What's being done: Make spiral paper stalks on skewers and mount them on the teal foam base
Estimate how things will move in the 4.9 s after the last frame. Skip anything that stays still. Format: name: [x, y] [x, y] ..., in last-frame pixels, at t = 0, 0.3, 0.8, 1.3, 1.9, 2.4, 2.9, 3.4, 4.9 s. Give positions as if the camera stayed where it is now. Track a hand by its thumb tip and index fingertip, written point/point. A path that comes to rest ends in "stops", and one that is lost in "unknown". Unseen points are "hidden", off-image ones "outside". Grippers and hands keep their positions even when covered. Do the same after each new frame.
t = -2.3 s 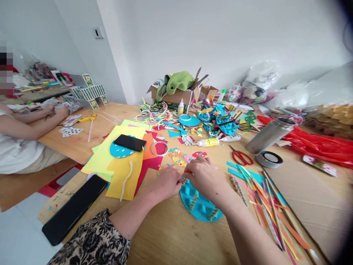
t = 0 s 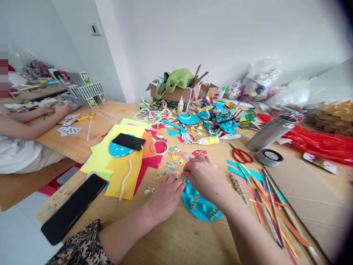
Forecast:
brown spiral paper stalk: [234, 183] [234, 183] [234, 183] [234, 183] [234, 183] [234, 183] [234, 183] hidden [241, 190]
left hand: [181, 191]/[185, 185] [181, 190]/[185, 186] [181, 181]/[181, 182] [182, 180]/[180, 183] [179, 180]/[180, 184] [181, 179]/[179, 185] [180, 179]/[181, 182] [177, 177]/[182, 176] [203, 140]/[206, 138]
right hand: [186, 171]/[186, 175] [186, 172]/[187, 176] [185, 172]/[187, 176] [185, 172]/[186, 177] [183, 172]/[185, 178] [182, 174]/[184, 179] [181, 173]/[182, 178] [189, 163]/[192, 172] [231, 179]/[232, 176]

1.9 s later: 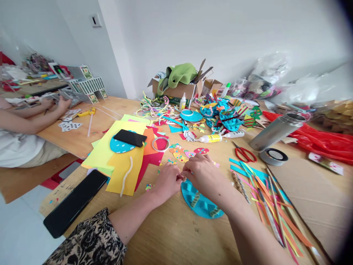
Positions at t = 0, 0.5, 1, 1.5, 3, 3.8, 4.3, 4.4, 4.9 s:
brown spiral paper stalk: [237, 181] [237, 181] [237, 181] hidden [244, 188] [230, 157] [220, 155] [221, 156] [218, 155]
left hand: [180, 177]/[181, 181] [182, 177]/[181, 182] [181, 177]/[183, 179] [179, 174]/[184, 174] [207, 138]/[210, 135] [238, 149]/[235, 147] [232, 145]/[224, 141] [232, 145]/[225, 140] [230, 142]/[224, 141]
right hand: [185, 170]/[187, 176] [184, 171]/[186, 177] [183, 171]/[184, 176] [191, 161]/[195, 170] [233, 177]/[235, 175] [229, 154]/[229, 160] [219, 154]/[220, 161] [220, 156]/[220, 162] [214, 159]/[213, 160]

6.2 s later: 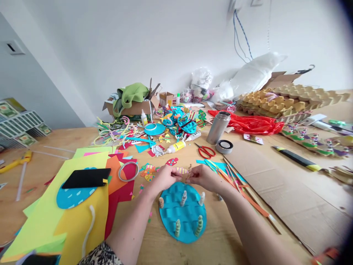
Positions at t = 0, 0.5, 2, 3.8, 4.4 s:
left hand: [182, 180]/[184, 178] [182, 183]/[186, 182] [183, 185]/[184, 184] stops
right hand: [185, 181]/[190, 184] [186, 182]/[189, 184] [188, 183]/[191, 186] [188, 184]/[189, 186] [189, 180]/[188, 177]

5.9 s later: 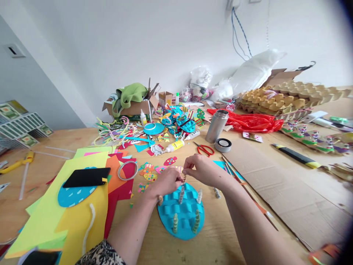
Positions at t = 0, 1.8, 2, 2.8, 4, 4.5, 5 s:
right hand: [185, 170]/[186, 173] [186, 185]/[190, 185] [187, 184]/[190, 185] [185, 184]/[186, 182] [185, 171]/[185, 173] [186, 171]/[188, 176] [193, 163]/[193, 168]

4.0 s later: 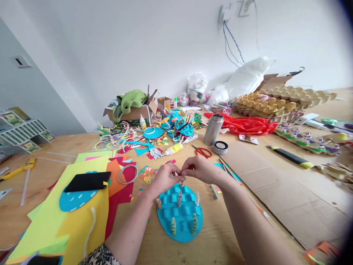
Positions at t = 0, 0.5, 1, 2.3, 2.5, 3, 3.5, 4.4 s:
gray spiral paper stalk: [214, 192] [214, 192] [214, 192] [189, 162] [186, 162] [184, 162] [183, 163] [180, 165]
left hand: [186, 179]/[185, 178] [186, 179]/[185, 180] [185, 182]/[186, 179] [177, 161]/[179, 157] [187, 169]/[186, 165] [184, 164]/[186, 169] [188, 177]/[184, 174] [183, 177]/[181, 175]
right hand: [184, 173]/[183, 175] [184, 173]/[186, 178] [191, 166]/[191, 170] [189, 157]/[192, 163] [185, 160]/[187, 164] [183, 159]/[185, 165] [181, 159]/[184, 164] [177, 162]/[181, 168]

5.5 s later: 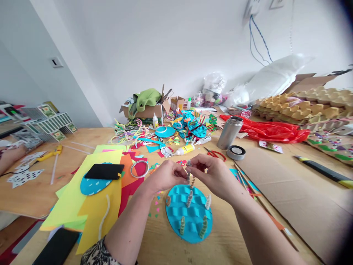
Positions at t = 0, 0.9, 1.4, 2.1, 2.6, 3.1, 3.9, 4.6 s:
gray spiral paper stalk: [188, 172] [178, 178] stops
left hand: [190, 184]/[190, 183] [177, 184]/[178, 185] [179, 186]/[179, 187] [179, 187]/[178, 188] [178, 186]/[178, 189] stops
right hand: [189, 168]/[189, 170] [202, 158]/[198, 159] [202, 158]/[199, 161] [193, 164]/[189, 165] [184, 168]/[180, 166] [184, 168]/[182, 167] [181, 172]/[179, 172] [176, 175]/[176, 179]

